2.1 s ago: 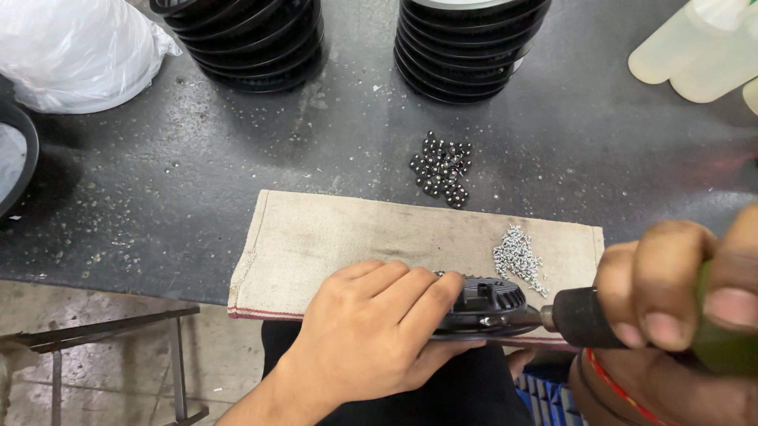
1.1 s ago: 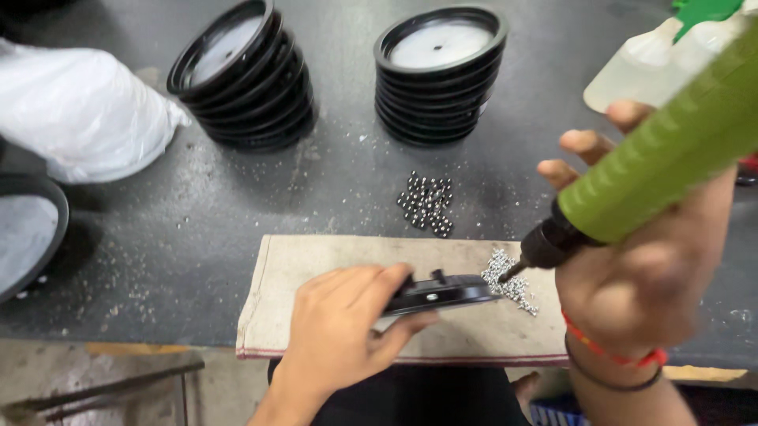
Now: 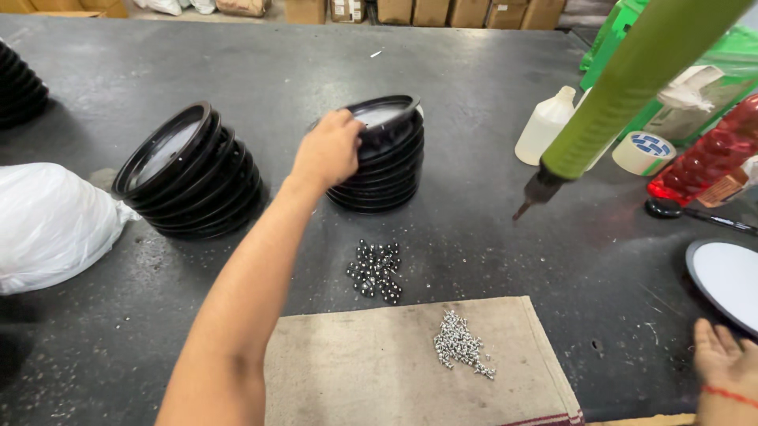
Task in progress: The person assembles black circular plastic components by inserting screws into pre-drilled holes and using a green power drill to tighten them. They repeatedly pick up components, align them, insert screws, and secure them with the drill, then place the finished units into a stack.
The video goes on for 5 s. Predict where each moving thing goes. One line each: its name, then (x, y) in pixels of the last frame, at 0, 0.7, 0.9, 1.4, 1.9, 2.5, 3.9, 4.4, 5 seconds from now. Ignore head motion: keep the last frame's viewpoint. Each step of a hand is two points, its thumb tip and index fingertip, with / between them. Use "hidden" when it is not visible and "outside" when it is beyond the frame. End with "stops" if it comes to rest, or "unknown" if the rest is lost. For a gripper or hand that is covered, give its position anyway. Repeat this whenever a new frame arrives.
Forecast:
black round housing with metal plate: (370, 121) (372, 137) stops
black round housing with metal plate: (730, 284) outside (351, 414) outside outside (266, 421) outside outside outside
left hand: (362, 138)/(365, 124) outside outside outside outside outside outside outside outside
right hand: (712, 323)/(703, 324) (429, 404)/(401, 394) outside/(404, 406) (427, 416)/(360, 386) (390, 414)/(316, 394) (377, 392)/(320, 385) outside/(391, 407) outside outside

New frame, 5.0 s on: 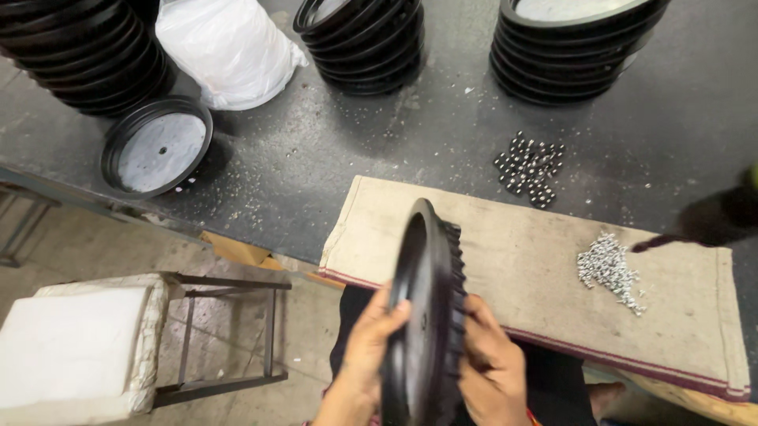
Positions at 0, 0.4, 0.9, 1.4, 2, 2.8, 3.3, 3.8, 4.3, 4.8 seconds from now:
black round housing with metal plate: (424, 319) (410, 329) (447, 331) (447, 298) (291, 159) (273, 156) stops
black round housing with metal plate: (159, 148) (159, 148) (159, 148) (159, 148) (159, 148) (147, 141) (404, 266) (408, 280) stops
left hand: (407, 305)/(414, 275) (437, 355)/(453, 335) (443, 344)/(451, 323) (423, 303)/(433, 285) (260, 180)/(239, 176) (82, 193)/(90, 162) (326, 279)/(346, 251) (353, 301)/(368, 279) (377, 311)/(389, 296) (380, 308)/(391, 295)
right hand: (449, 359)/(452, 327) (447, 353)/(458, 324) (465, 356)/(462, 336) (476, 329)/(481, 314) (504, 233)/(499, 230) (457, 257)/(453, 248) (438, 288)/(435, 261) (445, 298)/(449, 282) (447, 295)/(451, 282) (443, 300)/(459, 296)

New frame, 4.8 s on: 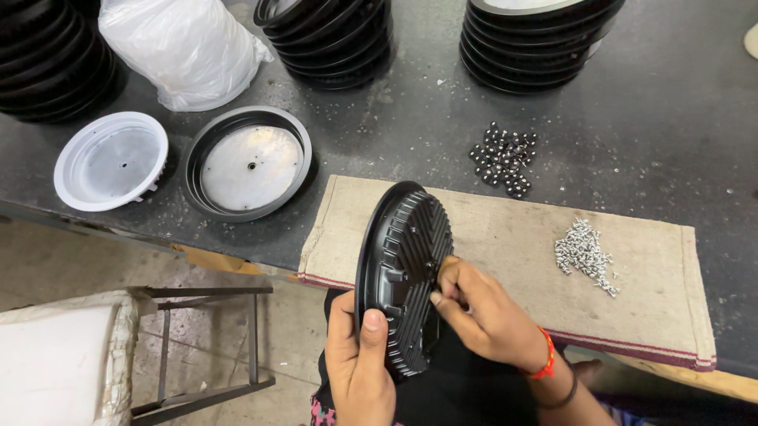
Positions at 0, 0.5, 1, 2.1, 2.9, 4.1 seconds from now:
black round housing with metal plate: (539, 5) (539, 5) (539, 5) outside (460, 316) (459, 333)
black round housing with metal plate: (403, 282) (385, 252) (235, 154) (255, 158) stops
left hand: (373, 312)/(383, 297) (381, 305)/(362, 283) (263, 185)/(253, 169) (563, 7)/outside (418, 393)/(434, 394) (417, 402)/(379, 308)
right hand: (435, 297)/(451, 293) (468, 272)/(465, 265) (717, 165)/(717, 160) (659, 251)/(666, 246) (561, 317)/(522, 292) (587, 335)/(551, 308)

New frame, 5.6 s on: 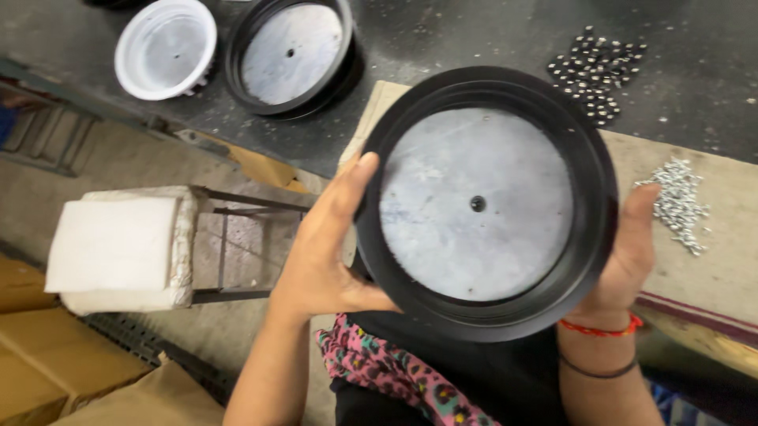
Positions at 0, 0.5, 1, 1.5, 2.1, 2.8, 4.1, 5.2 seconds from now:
black round housing with metal plate: (483, 204) (475, 203) (268, 40) (276, 40) stops
black round housing with metal plate: outside outside outside outside outside (479, 191) (454, 216) (483, 203)
left hand: (414, 295)/(367, 161) (414, 279)/(378, 221) (297, 89)/(252, 104) (315, 80)/(252, 78) outside (410, 252)/(430, 251) (383, 277)/(361, 161) (416, 266)/(393, 201)
right hand: (654, 197)/(561, 179) (649, 192)/(546, 166) (696, 232)/(590, 189) (669, 233)/(584, 197) (648, 236)/(588, 197) (588, 217)/(551, 195) (602, 207)/(518, 189) (646, 196)/(541, 181)

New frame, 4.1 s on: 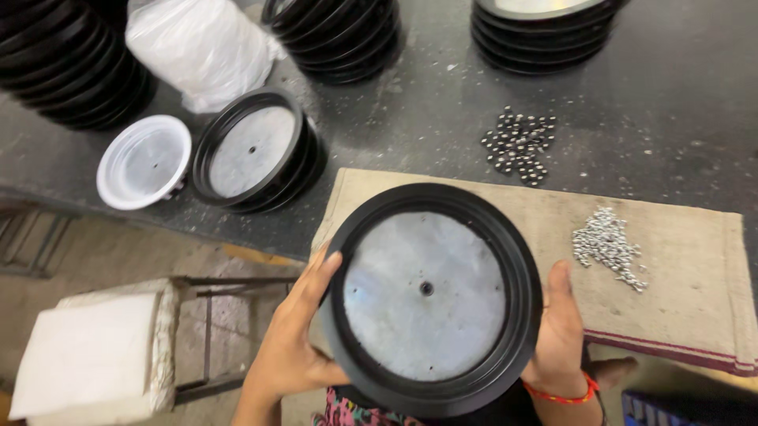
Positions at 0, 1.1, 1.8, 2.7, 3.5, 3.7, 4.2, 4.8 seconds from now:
black round housing with metal plate: (429, 296) (455, 278) (233, 139) stops
black round housing with metal plate: (545, 5) (545, 5) (545, 5) outside (447, 282) (455, 281) (473, 281) (460, 269)
left hand: (371, 364)/(336, 253) (401, 351)/(369, 291) (260, 173)/(222, 187) outside (397, 357)/(391, 295) (413, 364)/(385, 270) (435, 359)/(409, 270) (414, 347)/(370, 232)
right hand: (564, 263)/(487, 254) (599, 249)/(507, 243) (621, 268)/(539, 245) (606, 270)/(549, 244) (544, 278)/(532, 244) (567, 266)/(534, 245) (586, 258)/(534, 243) (594, 259)/(519, 232)

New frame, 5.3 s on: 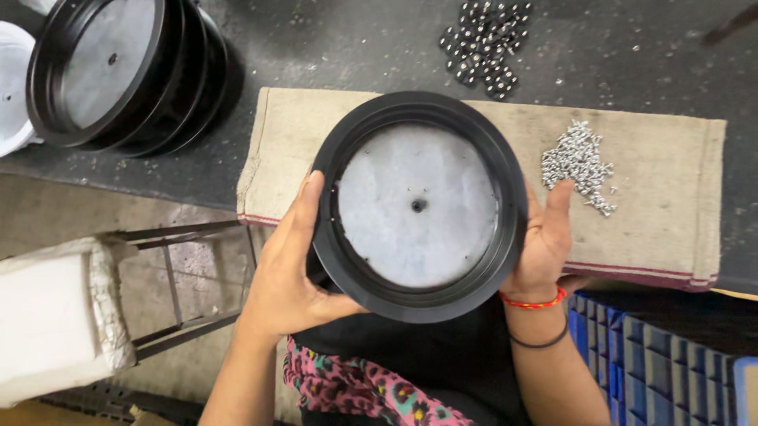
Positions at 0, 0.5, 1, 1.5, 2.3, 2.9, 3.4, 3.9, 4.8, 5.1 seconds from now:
black round housing with metal plate: (419, 206) (222, 76) (79, 44) (86, 46) stops
black round housing with metal plate: outside outside outside outside (413, 81) (434, 189) (441, 201) (435, 203) (428, 192) (441, 194)
left hand: (378, 297)/(313, 175) (243, 211)/(172, 196) (130, 76)/(82, 108) outside (391, 197)/(402, 175) (386, 260)/(348, 166) (396, 281)/(368, 209) (394, 287)/(362, 210) (386, 273)/(350, 175) (414, 290)/(373, 202)
right hand: (570, 182)/(488, 156) (567, 184)/(485, 153) (564, 185)/(482, 159) (560, 185)/(478, 162) (561, 182)/(479, 157) (526, 190)/(495, 175) (528, 193)/(495, 179) (532, 191)/(491, 177) (559, 183)/(490, 166) (565, 181)/(494, 164)

